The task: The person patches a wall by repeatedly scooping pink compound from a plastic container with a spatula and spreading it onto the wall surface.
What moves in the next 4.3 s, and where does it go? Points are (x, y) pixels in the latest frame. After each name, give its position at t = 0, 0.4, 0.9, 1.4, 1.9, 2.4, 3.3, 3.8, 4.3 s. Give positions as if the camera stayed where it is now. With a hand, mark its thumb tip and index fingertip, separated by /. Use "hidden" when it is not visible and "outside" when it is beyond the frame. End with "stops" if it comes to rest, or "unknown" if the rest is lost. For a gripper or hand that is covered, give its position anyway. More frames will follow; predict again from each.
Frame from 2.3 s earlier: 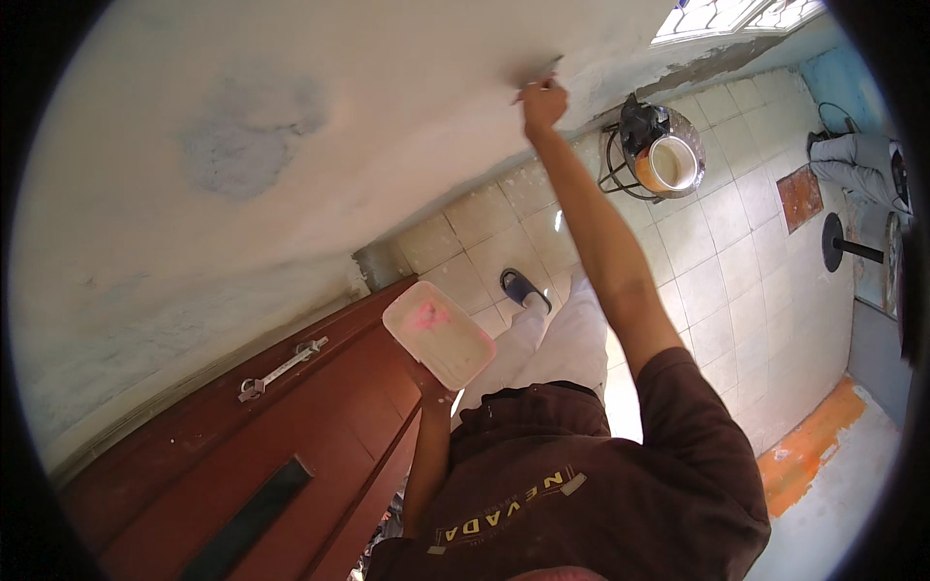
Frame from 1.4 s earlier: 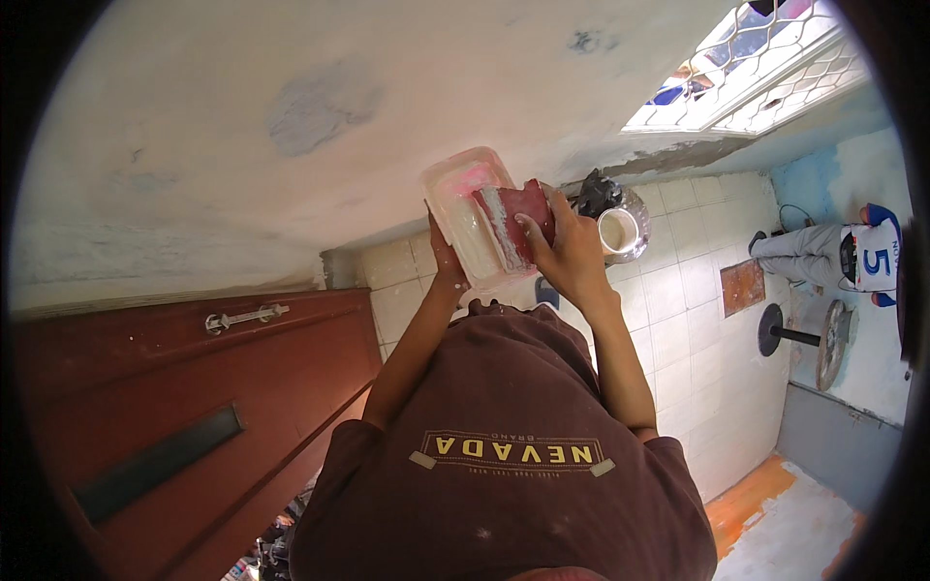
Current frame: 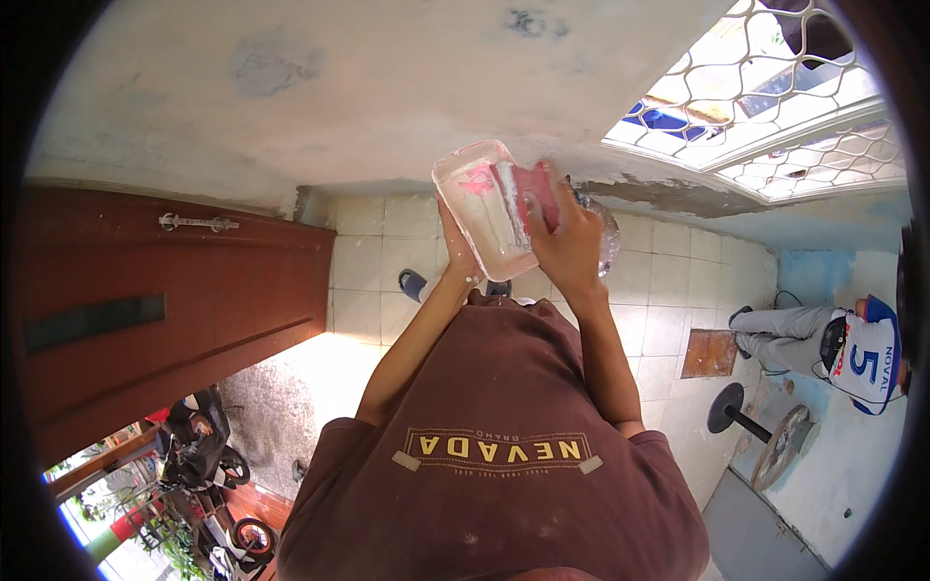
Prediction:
pink rectangular plastic container: (484, 211) (481, 211) (487, 210) (490, 212) (498, 211) (508, 215) (498, 224) (491, 225) (494, 214)
red flat putty spatula: (527, 199) (523, 198) (499, 198) (530, 199) (518, 206) (515, 218) (532, 207) (524, 208) (502, 224)
left hand: (438, 191)/(485, 169) (426, 201)/(461, 174) (442, 199)/(479, 172) (448, 199)/(487, 175) (464, 200)/(506, 179) (472, 202)/(509, 185) (455, 202)/(497, 184) (456, 203)/(494, 184) (448, 199)/(486, 181)
right hand: (530, 203)/(541, 161) (531, 203)/(529, 170) (507, 202)/(513, 168) (536, 209)/(540, 175) (525, 213)/(535, 183) (536, 230)/(540, 202) (530, 227)/(542, 192) (530, 220)/(547, 186) (510, 236)/(514, 203)

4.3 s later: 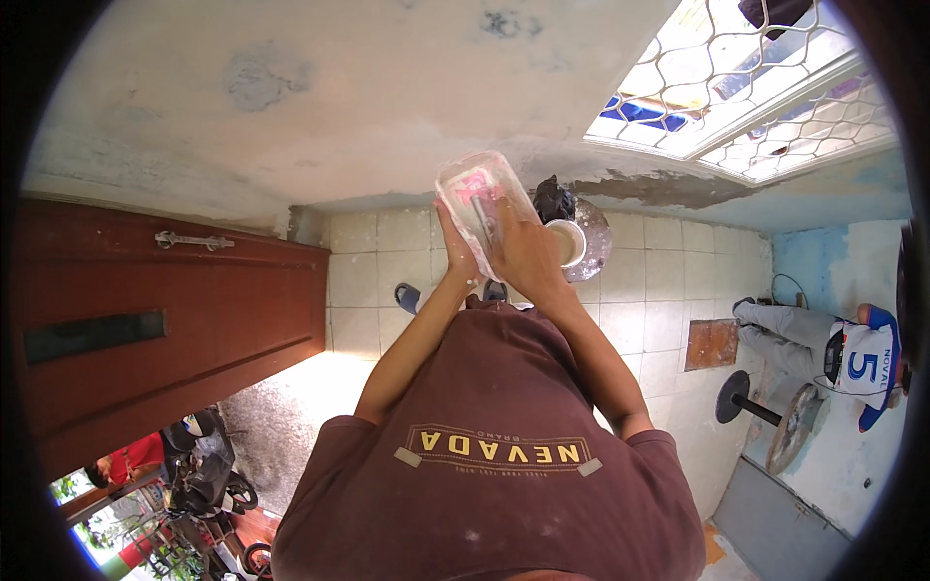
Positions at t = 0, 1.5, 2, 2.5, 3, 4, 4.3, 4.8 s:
pink rectangular plastic container: (482, 214) (476, 214) (474, 214) (482, 223) (473, 221) (472, 216) (474, 204) (469, 190)
red flat putty spatula: (491, 219) (484, 217) (506, 198) (499, 220) (496, 212) (499, 191) (499, 196) (470, 192)
left hand: (437, 200)/(473, 182) (439, 196)/(474, 179) (438, 196)/(476, 173) (439, 206)/(479, 187) (430, 207)/(475, 183) (437, 202)/(467, 177) (438, 188)/(474, 168) (418, 171)/(467, 157)
right hand: (499, 230)/(501, 198) (500, 227)/(504, 198) (513, 210)/(526, 179) (514, 234)/(518, 211) (514, 233)/(515, 202) (512, 208)/(516, 177) (511, 216)/(519, 181) (482, 204)/(490, 178)

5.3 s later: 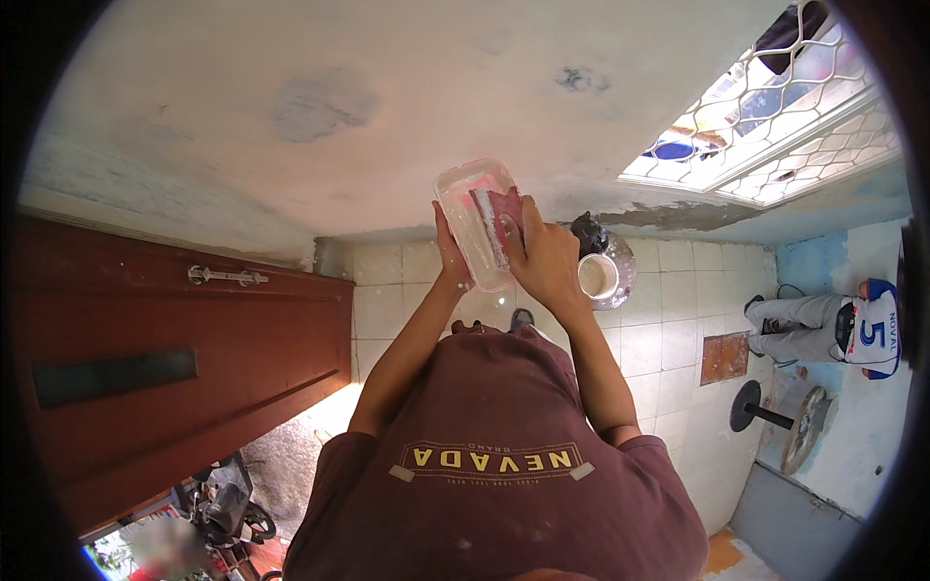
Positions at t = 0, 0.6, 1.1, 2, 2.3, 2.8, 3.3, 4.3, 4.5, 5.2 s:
pink rectangular plastic container: (478, 225) (431, 231) (395, 247) (390, 248) (394, 244) (425, 242) (412, 238) (385, 238) (397, 237) (358, 302)
red flat putty spatula: (498, 222) (432, 235) (381, 253) (381, 251) (399, 236) (418, 250) (395, 245) (410, 232) (439, 223) (497, 176)
left hand: (439, 201)/(487, 186) (388, 209)/(440, 199) (350, 228)/(402, 217) (348, 234)/(394, 217) (354, 230)/(403, 211) (379, 229)/(422, 212) (364, 220)/(413, 211) (350, 222)/(396, 207) (355, 224)/(397, 210) (329, 296)/(357, 284)
right hand: (507, 229)/(519, 204) (439, 242)/(453, 224) (388, 262)/(401, 240) (388, 255)/(398, 239) (405, 248)/(415, 231) (428, 255)/(436, 235) (404, 247)/(417, 227) (422, 223)/(421, 219) (453, 223)/(445, 219) (499, 181)/(495, 181)

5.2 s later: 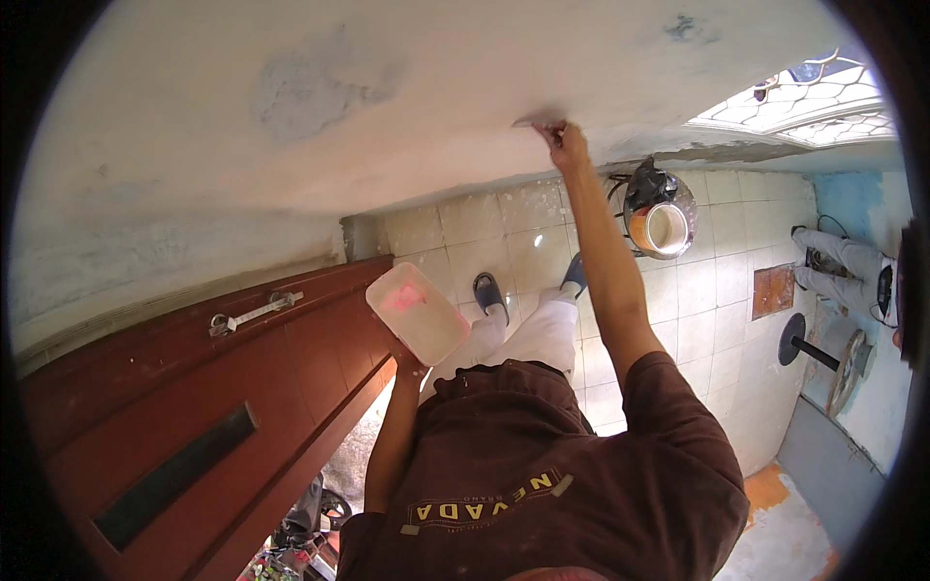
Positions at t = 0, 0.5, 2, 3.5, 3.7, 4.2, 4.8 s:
pink rectangular plastic container: (418, 314) (417, 326) (403, 328) (427, 249) (407, 256) (409, 318) (442, 309)
red flat putty spatula: (542, 126) (542, 135) (511, 173) (496, 251) (540, 218) (540, 121) (539, 122)
left hand: (382, 316)/(411, 292) (382, 324)/(402, 301) (370, 328)/(393, 306) (373, 251)/(417, 213) (353, 273)/(381, 230) (373, 343)/(394, 300) (410, 323)/(429, 292)
right hand: (545, 132)/(540, 132) (535, 134)/(541, 129) (520, 168)/(512, 167) (514, 258)/(522, 234) (557, 226)/(551, 212) (556, 117)/(545, 111) (556, 121)/(545, 119)

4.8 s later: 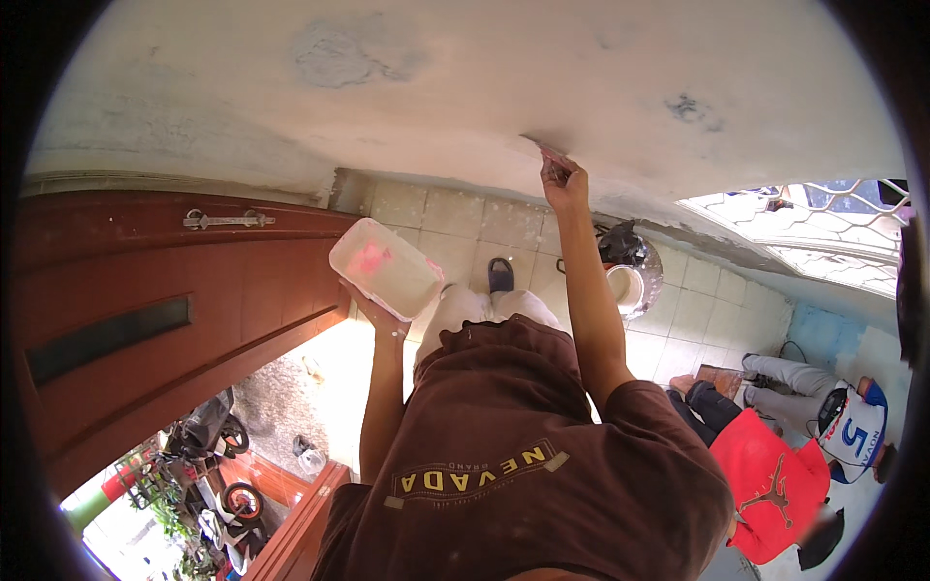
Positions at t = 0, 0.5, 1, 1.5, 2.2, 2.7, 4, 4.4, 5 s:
pink rectangular plastic container: (387, 269) (389, 261) (391, 239) (339, 218) (292, 209) (298, 221) (349, 230) (355, 253) (375, 235)
red flat putty spatula: (549, 153) (542, 160) (570, 199) (387, 151) (278, 201) (274, 225) (536, 187) (551, 180) (542, 176)
left hand: (355, 269)/(382, 250) (354, 260)/(382, 239) (340, 244)/(387, 215) (289, 217)/(326, 191) (263, 197)/(294, 176) (270, 213)/(303, 194) (309, 229)/(345, 206) (320, 258)/(355, 234) (330, 236)/(363, 212)
right hand: (564, 158)/(556, 153) (544, 160)/(543, 154) (553, 199)/(552, 195) (400, 165)/(406, 159) (277, 203)/(285, 184) (280, 227)/(285, 225) (542, 188)/(534, 178) (560, 184)/(554, 173) (554, 184)/(542, 171)

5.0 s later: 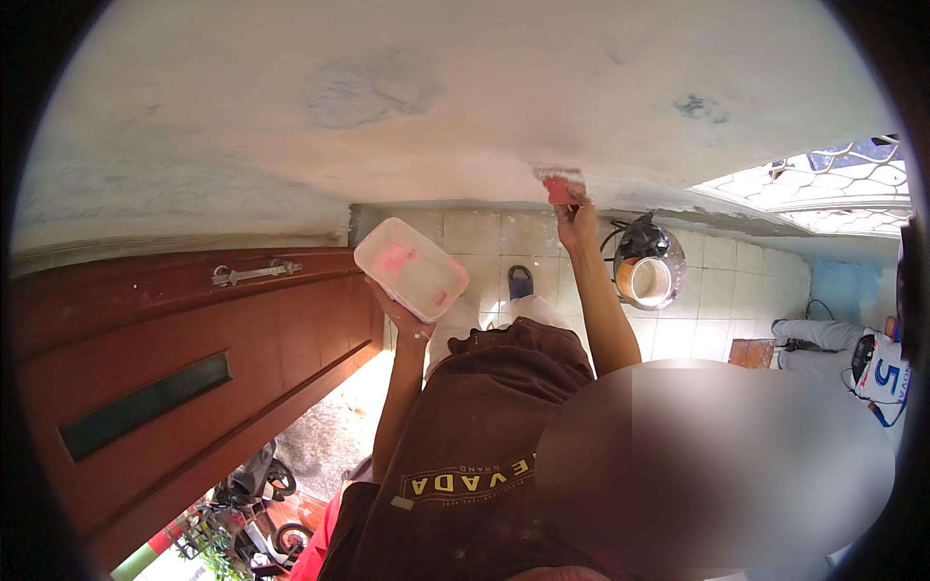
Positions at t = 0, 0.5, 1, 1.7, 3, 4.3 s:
pink rectangular plastic container: (411, 269) (406, 276) (418, 264) (418, 266) (405, 291) (377, 377)
red flat putty spatula: (561, 186) (569, 169) (558, 162) (548, 153) (393, 297) (379, 384)
left hand: (367, 276)/(395, 247) (362, 287)/(388, 259) (372, 269)/(404, 240) (373, 277)/(405, 246) (362, 286)/(396, 253) (343, 357)/(377, 342)
right hand: (573, 192)/(560, 181) (580, 182)/(570, 169) (572, 156)/(560, 147) (567, 160)/(559, 157) (408, 316)/(406, 286) (393, 400)/(391, 371)

